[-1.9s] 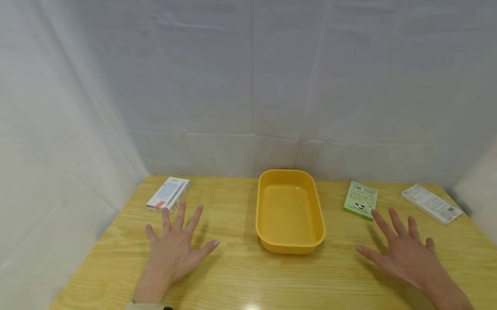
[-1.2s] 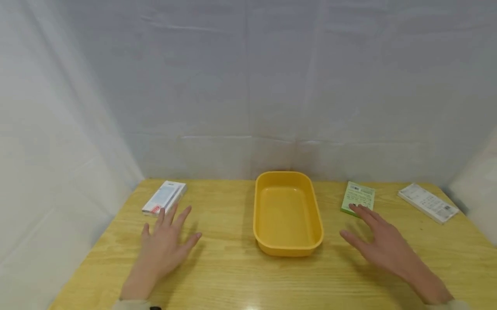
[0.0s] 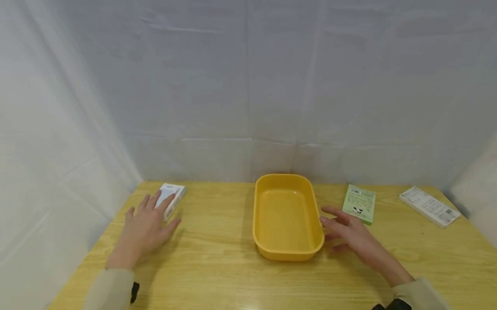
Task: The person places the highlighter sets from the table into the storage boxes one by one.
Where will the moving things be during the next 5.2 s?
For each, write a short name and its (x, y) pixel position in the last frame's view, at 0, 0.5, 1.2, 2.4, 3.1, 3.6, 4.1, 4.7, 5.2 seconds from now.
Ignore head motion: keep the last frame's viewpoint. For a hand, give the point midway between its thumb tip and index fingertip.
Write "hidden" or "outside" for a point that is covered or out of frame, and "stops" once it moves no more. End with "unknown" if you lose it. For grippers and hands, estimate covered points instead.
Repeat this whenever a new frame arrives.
white and blue highlighter box with red label: (165, 198) (165, 198) (167, 196) (168, 196) (168, 199) (170, 201) (183, 193) (216, 197) (242, 203)
left hand: (174, 205) (172, 203) (172, 197) (176, 195) (175, 197) (175, 197) (187, 193) (218, 200) (240, 210)

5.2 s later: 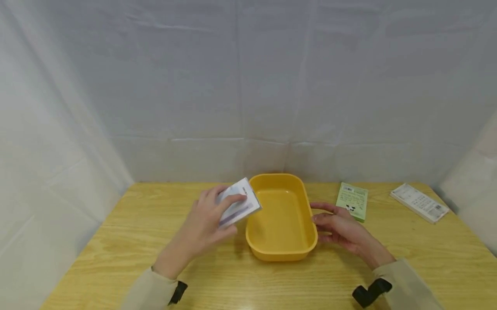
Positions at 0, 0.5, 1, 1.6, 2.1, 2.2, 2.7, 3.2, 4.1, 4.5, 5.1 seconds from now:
white and blue highlighter box with red label: (235, 202) (253, 207) (273, 213) (284, 218) (284, 223) (283, 223) (283, 227) (281, 230) stops
left hand: (234, 209) (251, 214) (271, 221) (281, 225) (281, 229) (282, 230) (282, 233) (282, 235) (249, 205) (243, 206) (243, 208)

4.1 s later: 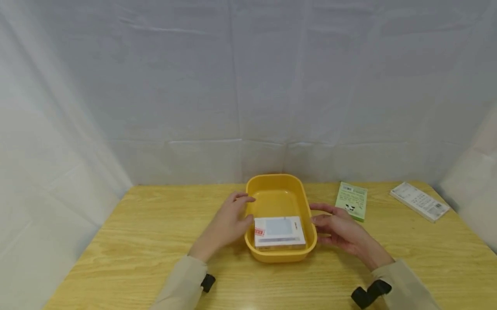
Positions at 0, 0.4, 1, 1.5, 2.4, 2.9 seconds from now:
right hand: (301, 209) (301, 210) (302, 211) (304, 211) (327, 204) (350, 202)

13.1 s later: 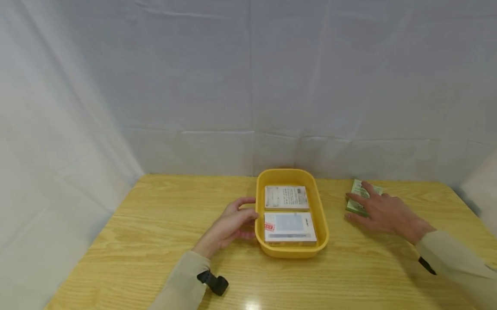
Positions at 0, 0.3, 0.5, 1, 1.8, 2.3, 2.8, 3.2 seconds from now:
right hand: (337, 204) (339, 205) (343, 206) (350, 200) (355, 201) (354, 201) (350, 198) unknown

